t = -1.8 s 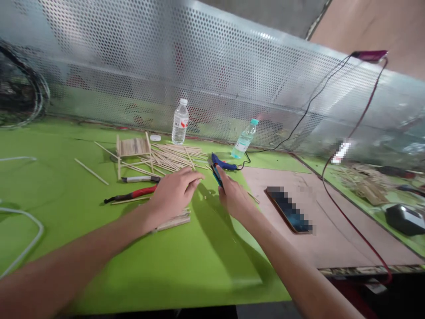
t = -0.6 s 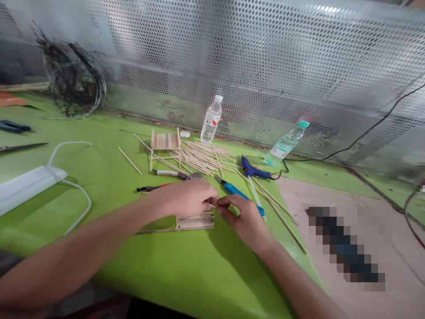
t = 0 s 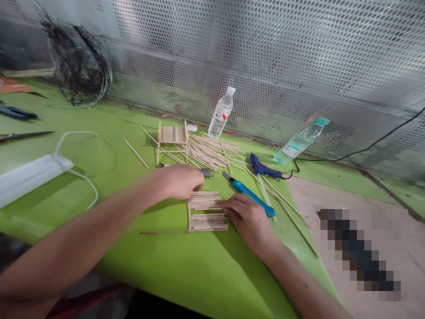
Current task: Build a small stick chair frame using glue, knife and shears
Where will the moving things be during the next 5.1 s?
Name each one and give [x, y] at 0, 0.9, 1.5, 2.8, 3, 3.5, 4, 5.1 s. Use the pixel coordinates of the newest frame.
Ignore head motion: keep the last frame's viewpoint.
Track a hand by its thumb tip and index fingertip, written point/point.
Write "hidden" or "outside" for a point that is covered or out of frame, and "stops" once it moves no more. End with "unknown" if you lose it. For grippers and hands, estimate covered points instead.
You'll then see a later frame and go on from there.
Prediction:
blue hot glue gun: [262, 168] [262, 168] [262, 168] [262, 166] [276, 163] [298, 169] [295, 169] [279, 178]
teal utility knife: [251, 196] [251, 196] [248, 188] [303, 212] [312, 216] stops
flat stick panel with long side rails: [207, 212] [217, 225] [219, 224] [224, 223] [224, 223] [228, 228] [228, 227] [224, 225]
left hand: [187, 195]/[193, 196] [214, 218]/[214, 204] [215, 217]/[215, 206] [214, 214]/[223, 205] [215, 214]/[225, 205] [232, 245]/[238, 222] [227, 251]/[239, 218] [218, 215]/[217, 204]
right hand: [227, 206]/[218, 209] [233, 221]/[230, 225] [258, 195]/[252, 187] [260, 172]/[261, 165] [272, 171]/[271, 161] [295, 179]/[290, 173] [294, 182]/[293, 168] [286, 187]/[287, 192]

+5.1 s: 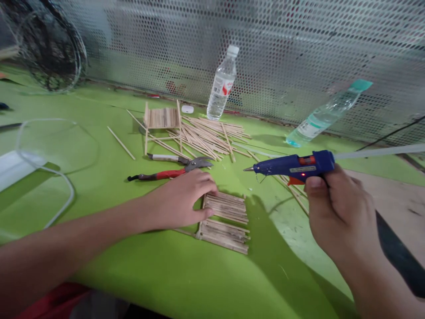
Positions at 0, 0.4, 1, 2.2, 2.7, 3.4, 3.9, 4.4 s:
blue hot glue gun: [297, 167] [269, 188] [248, 199] [243, 199] [244, 199] [246, 200] [248, 199] [250, 199]
left hand: [217, 214]/[216, 198] [200, 191]/[204, 191] stops
right hand: [307, 178]/[308, 185] [268, 199]/[276, 198] [252, 203]/[262, 206] [257, 201]/[257, 204] [259, 201]/[258, 206] [262, 203]/[263, 211] [264, 202]/[265, 211] [266, 203]/[265, 209]

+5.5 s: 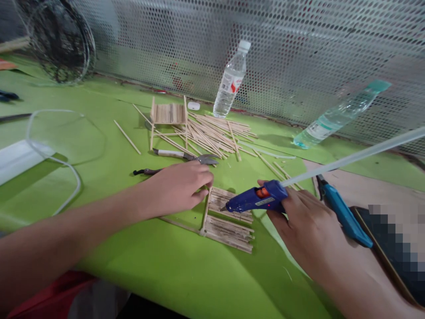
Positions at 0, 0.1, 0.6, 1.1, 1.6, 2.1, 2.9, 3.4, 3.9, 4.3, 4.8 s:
blue hot glue gun: [260, 198] [260, 198] [262, 199] [264, 198] [268, 198] [272, 199] [277, 202] [280, 200] [282, 200] [288, 196] [288, 193]
right hand: [276, 202]/[270, 207] [276, 202]/[271, 206] [279, 202]/[272, 204] [284, 201]/[273, 200] [287, 202]/[274, 197] [293, 202]/[280, 200] [298, 201]/[284, 200] [307, 204]/[285, 192] [308, 203]/[298, 206] [308, 202]/[302, 202] [285, 207]/[296, 195]

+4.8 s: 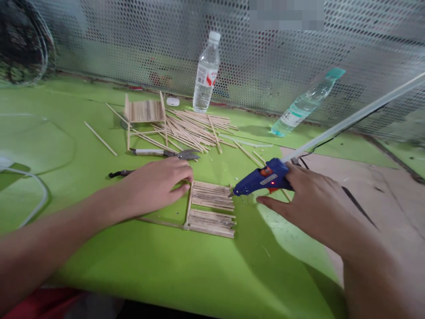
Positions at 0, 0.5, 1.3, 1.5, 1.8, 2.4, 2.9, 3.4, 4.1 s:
blue hot glue gun: [264, 178] [259, 183] [257, 184] [258, 183] [259, 183] [263, 185] [260, 186] stops
right hand: [262, 191]/[271, 179] [270, 188]/[268, 186] [271, 188]/[269, 188] [271, 188]/[271, 189] [275, 188]/[274, 191] [281, 186]/[276, 191] [278, 185]/[266, 185] [276, 187]/[260, 183] [279, 187]/[265, 187]

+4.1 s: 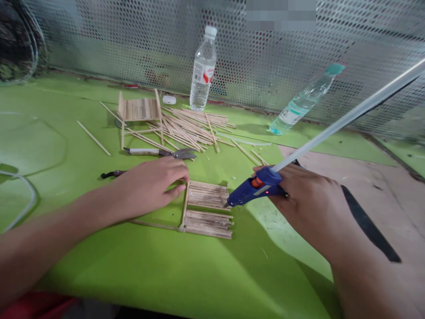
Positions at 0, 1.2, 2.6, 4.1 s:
blue hot glue gun: [256, 186] [262, 185] [247, 186] [246, 187]
right hand: [278, 186]/[263, 186] [287, 184]/[274, 186] [259, 185]/[258, 189] [263, 185]/[257, 193]

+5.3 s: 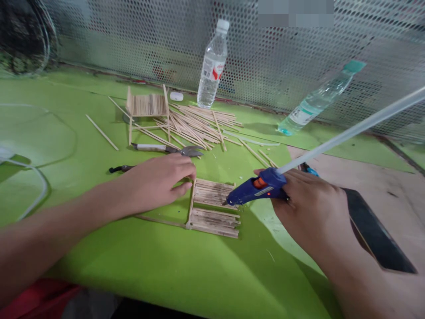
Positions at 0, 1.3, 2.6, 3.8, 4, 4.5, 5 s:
blue hot glue gun: [259, 187] [268, 185] [273, 118] [272, 128] stops
left hand: [189, 183]/[190, 184] [187, 184]/[191, 185] [191, 183]/[194, 189] [202, 188]/[202, 178] [205, 197]/[206, 183] [205, 211]/[212, 185] [201, 204]/[211, 187]
right hand: [282, 187]/[272, 194] [289, 185]/[282, 190] [271, 128]/[277, 125] [262, 176]/[257, 171] [260, 180]/[254, 178] [241, 192]/[236, 192] [242, 205]/[235, 202]

